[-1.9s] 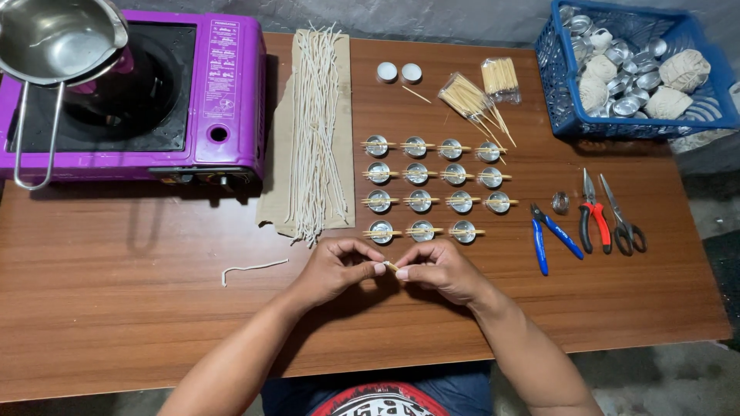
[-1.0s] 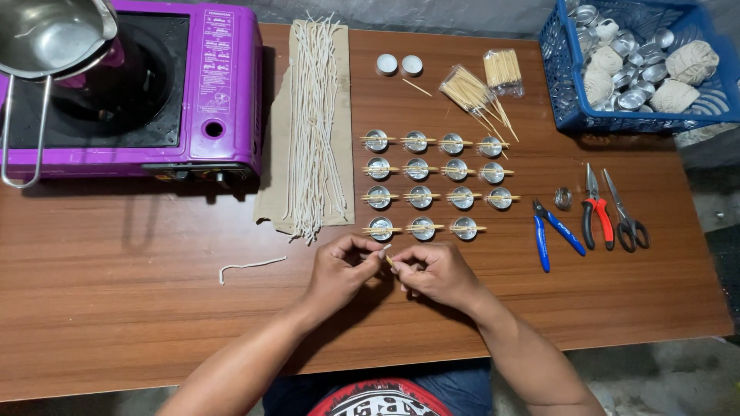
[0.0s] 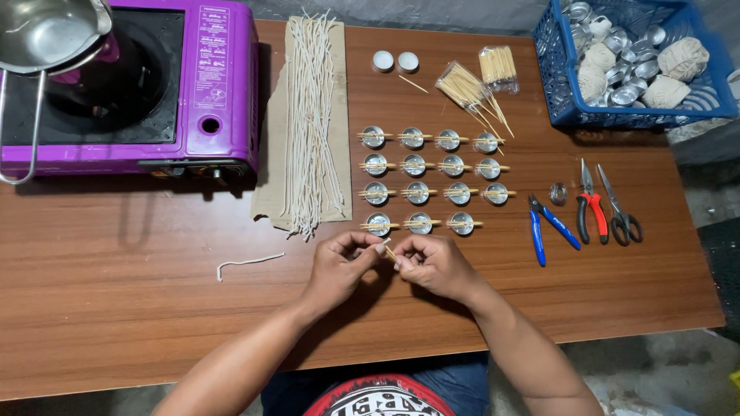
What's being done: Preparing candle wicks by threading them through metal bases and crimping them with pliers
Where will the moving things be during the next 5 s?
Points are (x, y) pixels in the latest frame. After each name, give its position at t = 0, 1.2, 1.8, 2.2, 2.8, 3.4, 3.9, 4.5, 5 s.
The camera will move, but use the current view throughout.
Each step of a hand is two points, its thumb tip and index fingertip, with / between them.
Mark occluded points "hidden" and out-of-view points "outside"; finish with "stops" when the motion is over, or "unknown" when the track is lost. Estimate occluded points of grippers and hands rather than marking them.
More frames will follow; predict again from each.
toothpick holder with white wick: (388, 252) (391, 272) (389, 278) (380, 293) (381, 307) (374, 311) (372, 310) (374, 312) (380, 308)
left hand: (383, 247)/(380, 239) (382, 275)/(379, 257) (376, 283)/(382, 271) (373, 296)/(375, 276) (377, 310)/(371, 296) (370, 312)/(366, 298) (368, 313)/(364, 297) (368, 315)/(364, 300) (374, 311)/(370, 297)
right hand: (397, 260)/(395, 259) (399, 278)/(398, 278) (399, 281)/(394, 280) (396, 300)/(394, 299) (393, 314)/(391, 309) (385, 316)/(383, 311) (384, 316)/(380, 311) (385, 316)/(382, 312) (393, 313)/(390, 308)

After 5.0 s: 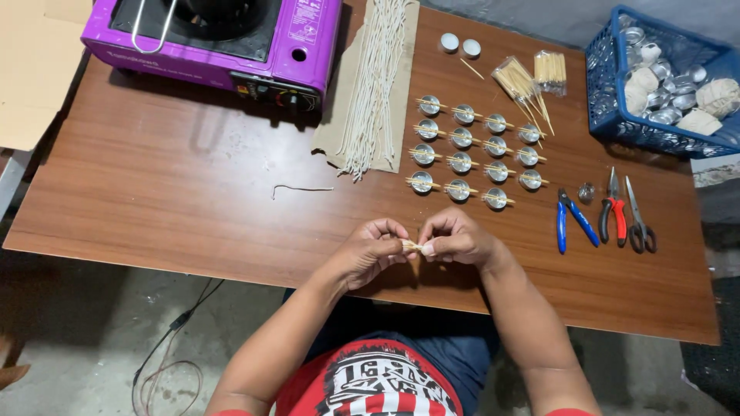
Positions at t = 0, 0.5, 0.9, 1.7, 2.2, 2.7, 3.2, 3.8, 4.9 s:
toothpick holder with white wick: (414, 246) (421, 242) (420, 240) (411, 237) (422, 218) stops
left hand: (409, 247)/(406, 235) (416, 244)/(413, 230) (416, 242)/(412, 229) (403, 239)/(397, 229) (413, 219)/(410, 208) (410, 220)/(405, 210) (422, 209)/(413, 206) (418, 211)/(409, 207) (422, 214)/(407, 209)
right hand: (426, 252)/(422, 249) (433, 246)/(430, 244) (432, 245)/(429, 243) (435, 237)/(433, 240) (436, 220)/(436, 222) stops

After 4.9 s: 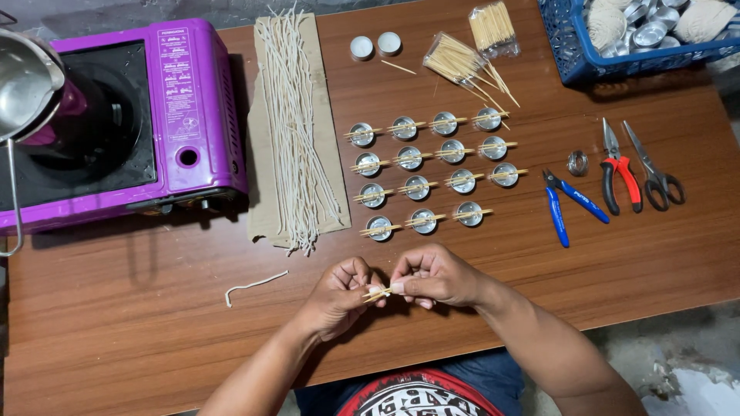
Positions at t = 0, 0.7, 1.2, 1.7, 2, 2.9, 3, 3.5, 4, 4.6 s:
toothpick holder with white wick: (380, 294) (381, 292) (383, 283) (384, 267) stops
left hand: (378, 291)/(362, 287) (382, 288)/(365, 281) (378, 281)/(372, 268) (369, 268)/(372, 271) (366, 264)/(371, 269) (369, 267)/(369, 256) (370, 267)/(370, 259) (371, 268)/(374, 266) stops
right hand: (397, 289)/(396, 289) (395, 286)/(394, 284) (396, 279)/(396, 279) (400, 266)/(397, 265) (404, 263)/(398, 261) (399, 262)/(395, 259) (398, 261)/(395, 259) (397, 263)/(394, 259) (400, 265)/(397, 262) (394, 266)/(392, 261)

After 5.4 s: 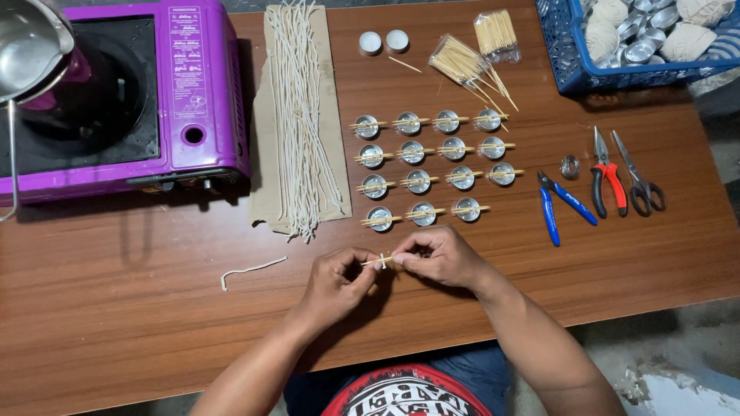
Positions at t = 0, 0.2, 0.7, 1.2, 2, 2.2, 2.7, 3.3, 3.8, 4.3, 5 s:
left hand: (377, 266)/(381, 263) (380, 266)/(383, 263) (377, 261)/(379, 256) (381, 264)/(383, 261) (381, 263)/(384, 259) (382, 262)/(384, 259) (377, 258)/(379, 255) (377, 257)/(380, 252) (378, 261)/(381, 256) (377, 259)/(379, 252) (367, 256)/(372, 250)

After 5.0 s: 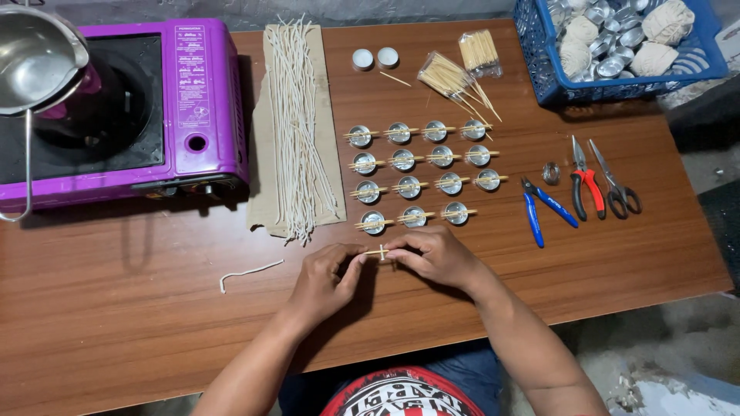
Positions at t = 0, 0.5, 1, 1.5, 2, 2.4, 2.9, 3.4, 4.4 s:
empty aluminum tealight cup: hidden hidden hidden hidden hidden hidden hidden outside (497, 211)
right hand: (388, 254)/(386, 250) (393, 255)/(391, 255) (394, 249)/(391, 248) (437, 218)/(432, 209) (576, 67)/(569, 57) (581, 11)/(570, 9) outside outside (484, 225)/(496, 196)

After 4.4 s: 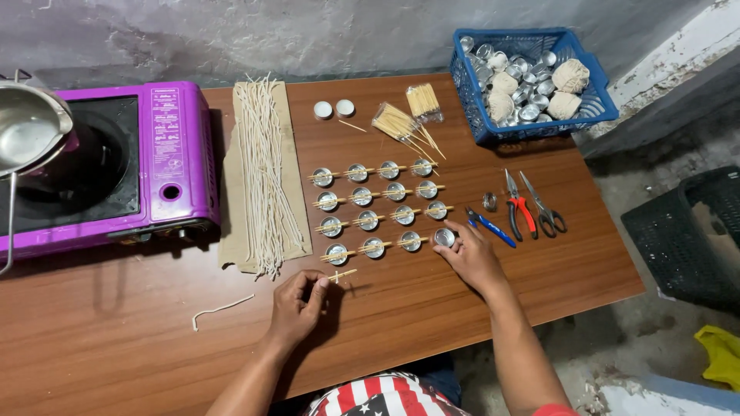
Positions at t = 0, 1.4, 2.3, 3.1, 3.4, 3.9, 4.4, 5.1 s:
toothpick holder with white wick: (339, 275) (338, 276) (361, 288) (369, 287) (368, 289) (370, 290) (373, 290) (378, 286)
blue-handled wire cutters: (483, 224) (488, 222) (501, 229) stops
left hand: (324, 281)/(325, 283) (325, 281)/(327, 281) (347, 294)/(350, 297) (362, 291)/(362, 283) (364, 294)/(366, 289) (362, 296)/(365, 287) (373, 292)/(374, 282) (372, 296)/(371, 280)
right hand: (437, 250)/(446, 223) (482, 232)/(493, 217) (370, 292)/(368, 280) (379, 288)/(373, 285) (377, 291)/(370, 287) (382, 289)/(376, 285) (387, 290)/(382, 288) (394, 285)/(390, 282)

